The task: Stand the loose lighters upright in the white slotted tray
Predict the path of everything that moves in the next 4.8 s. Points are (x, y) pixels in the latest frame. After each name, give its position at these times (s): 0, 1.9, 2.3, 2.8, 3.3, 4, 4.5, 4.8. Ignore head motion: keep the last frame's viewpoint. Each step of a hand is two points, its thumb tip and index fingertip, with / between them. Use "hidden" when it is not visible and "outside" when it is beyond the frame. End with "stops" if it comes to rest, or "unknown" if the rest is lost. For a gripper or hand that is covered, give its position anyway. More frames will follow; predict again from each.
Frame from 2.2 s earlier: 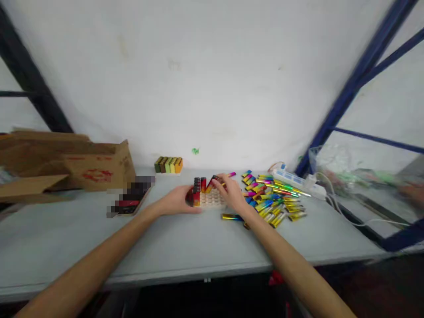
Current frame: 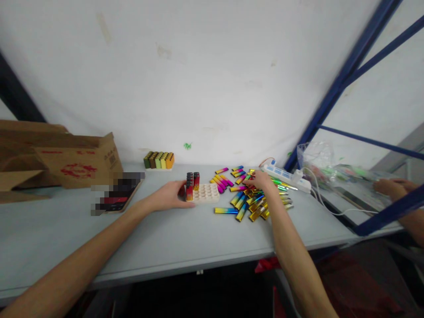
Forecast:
red and gold lighter: (250, 178) (217, 182) (215, 178) (202, 184) (197, 185) stops
right hand: (244, 181)/(252, 179) (214, 174)/(217, 187) (216, 169)/(211, 183) (204, 181)/(202, 179) (202, 185)/(198, 182) (198, 186)/(199, 181) (198, 188)/(199, 188) (221, 170)/(219, 172)

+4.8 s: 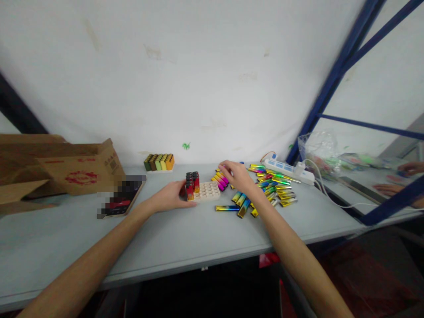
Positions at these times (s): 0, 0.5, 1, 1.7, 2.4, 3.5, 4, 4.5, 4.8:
red and gold lighter: hidden hidden hidden hidden (263, 173) (213, 184) (209, 181) (215, 179) (217, 180)
right hand: (220, 167)/(218, 170) (253, 162)/(252, 163) (272, 153)/(270, 151) (277, 168)/(276, 166) (260, 180)/(260, 178) (214, 170)/(207, 180) (206, 173)/(202, 183) (204, 176)/(215, 187) (208, 178)/(217, 186)

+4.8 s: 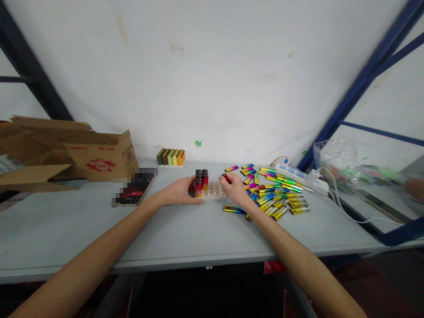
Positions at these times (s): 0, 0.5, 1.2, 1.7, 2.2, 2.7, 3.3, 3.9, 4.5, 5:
red and gold lighter: (227, 179) (219, 174) (207, 185) stops
red and gold lighter: hidden hidden hidden hidden hidden hidden hidden (252, 187) (249, 188) (263, 153)
right hand: (219, 177)/(227, 185) (216, 174)/(214, 177) (206, 184)/(211, 187) (204, 189)/(208, 186) (205, 191)/(211, 190) (247, 162)/(246, 166) (261, 188)/(261, 184) (257, 190)/(255, 184) (251, 189)/(255, 188) (271, 154)/(269, 152)

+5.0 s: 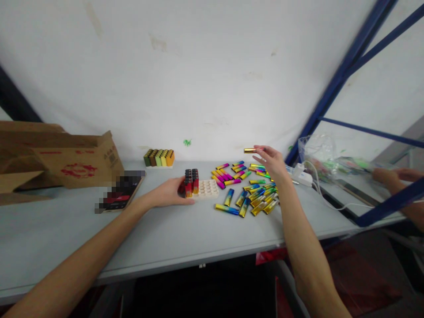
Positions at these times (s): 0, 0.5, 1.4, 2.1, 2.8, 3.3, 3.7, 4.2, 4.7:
red and gold lighter: (251, 150) (229, 168) (217, 178) (209, 174) (198, 186) (194, 189) stops
right hand: (258, 151)/(257, 149) (226, 158)/(222, 159) (209, 176)/(215, 185) (206, 174)/(203, 178) (196, 188)/(199, 185) (193, 191)/(198, 190) (193, 192)/(201, 190) (213, 181)/(218, 184) (235, 179)/(235, 176)

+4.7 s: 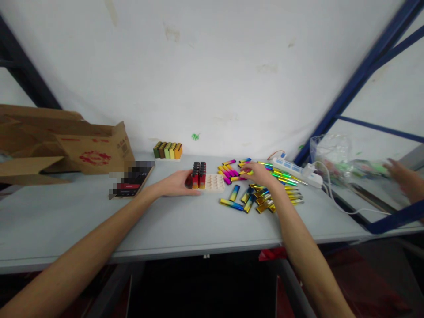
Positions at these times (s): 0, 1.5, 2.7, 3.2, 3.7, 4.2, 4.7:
magenta and gold lighter: (246, 171) (243, 163) hidden (235, 167) (229, 165) (219, 172) (213, 173)
right hand: (241, 175)/(241, 172) (240, 166)/(241, 162) unknown

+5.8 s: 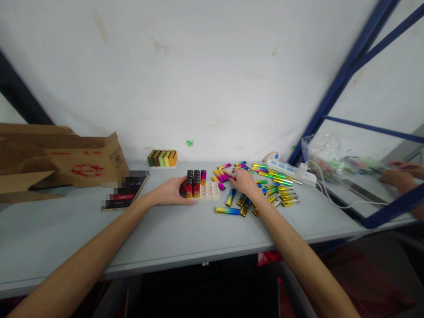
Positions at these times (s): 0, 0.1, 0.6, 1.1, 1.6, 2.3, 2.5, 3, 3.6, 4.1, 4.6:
magenta and gold lighter: (229, 175) (230, 173) (220, 168) (220, 178) (223, 171) (229, 172) (227, 173) (217, 175) (208, 180) (204, 180) (203, 181)
right hand: (230, 176)/(232, 175) (232, 172)/(234, 175) (226, 163)/(226, 159) (219, 166)/(216, 168) (215, 167)/(219, 179) (222, 168)/(228, 179) (220, 169)/(227, 180) (212, 174)/(209, 173) (207, 179)/(205, 178) (202, 180)/(206, 180) (227, 170)/(224, 166)

